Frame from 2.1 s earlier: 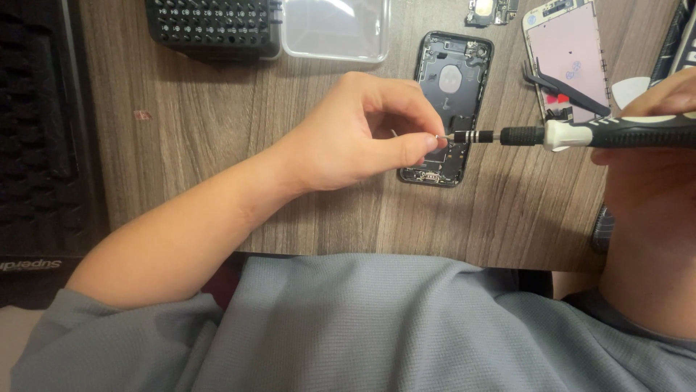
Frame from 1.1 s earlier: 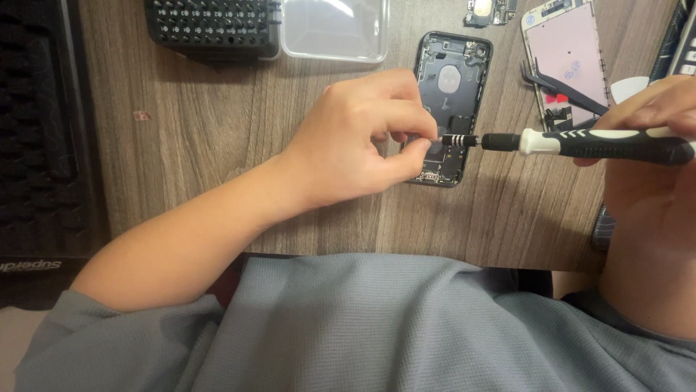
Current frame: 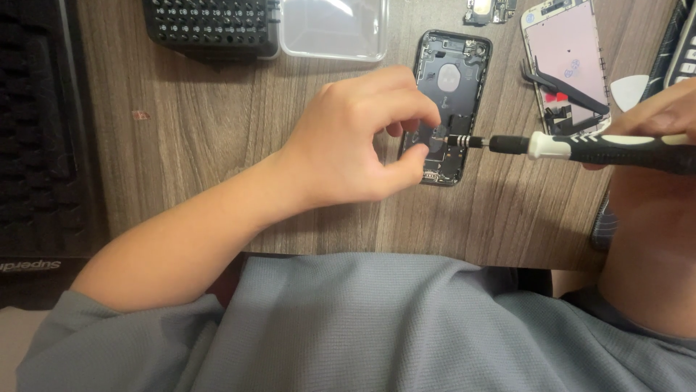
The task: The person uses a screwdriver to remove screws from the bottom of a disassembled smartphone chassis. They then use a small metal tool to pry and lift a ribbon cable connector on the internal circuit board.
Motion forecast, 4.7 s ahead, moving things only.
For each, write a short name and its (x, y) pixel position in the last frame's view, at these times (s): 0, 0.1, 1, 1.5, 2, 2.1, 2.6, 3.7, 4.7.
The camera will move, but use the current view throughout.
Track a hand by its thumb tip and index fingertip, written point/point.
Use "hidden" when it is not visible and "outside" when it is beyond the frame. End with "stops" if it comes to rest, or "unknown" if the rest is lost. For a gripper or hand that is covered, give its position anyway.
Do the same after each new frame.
black and white screwdriver: (572, 148) (576, 157) (528, 176) (523, 177) (517, 177) (514, 178) (455, 202) (455, 205) (498, 196)
left hand: (419, 146)/(427, 131) (412, 142)/(420, 130) (405, 161)/(408, 137) (405, 163)/(406, 138) (405, 162)/(407, 138) (404, 165)/(408, 139) (401, 186)/(413, 139) (397, 178)/(408, 141) (393, 176)/(405, 140)
right hand: (655, 135)/(610, 139) (663, 160)/(622, 143) (590, 185)/(561, 157) (582, 185)/(560, 158) (573, 188)/(554, 159) (567, 192)/(551, 160) (458, 241)/(464, 214) (474, 241)/(462, 201) (521, 208)/(524, 153)

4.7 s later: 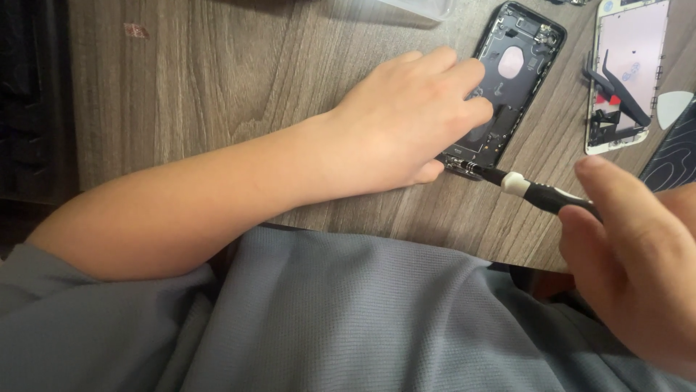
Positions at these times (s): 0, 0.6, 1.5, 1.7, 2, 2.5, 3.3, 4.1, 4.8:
black and white screwdriver: (552, 200) (541, 207) (528, 205) (543, 206) (545, 206) (546, 207) (553, 202) (556, 193) (541, 196)
right hand: (576, 216)/(594, 160) (556, 236)/(569, 183) (557, 238)/(549, 197) (554, 246)/(571, 180) (559, 228)/(569, 182) (563, 239)/(568, 180) (578, 219)/(581, 188) (590, 215)/(591, 173) (566, 221)/(567, 189)

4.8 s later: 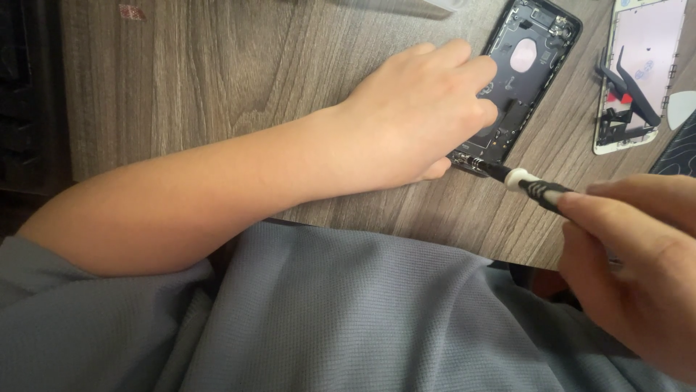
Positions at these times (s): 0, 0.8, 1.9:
black and white screwdriver: (550, 196) (559, 192) (561, 207)
right hand: (575, 222)/(578, 189) (573, 214)/(586, 188) (543, 238)/(602, 192)

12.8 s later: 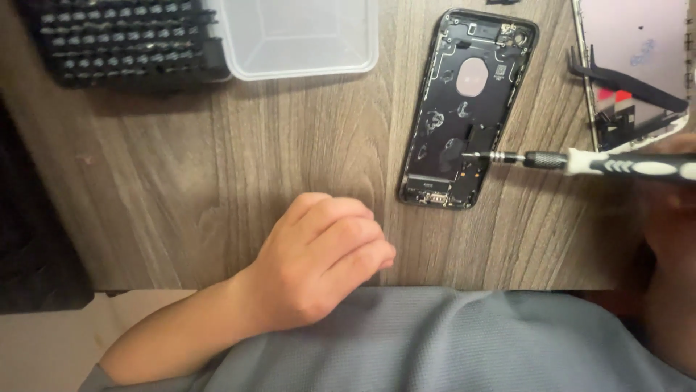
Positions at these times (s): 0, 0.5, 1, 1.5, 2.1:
black and white screwdriver: (604, 163) (569, 126) (561, 204) (554, 265) (557, 256)
left hand: (389, 251)/(383, 251) (382, 268)/(383, 262) (350, 263)/(375, 258) (347, 252)/(377, 255) (353, 259)/(379, 253)
right hand: (672, 166)/(654, 158) (653, 137)/(651, 130) unknown

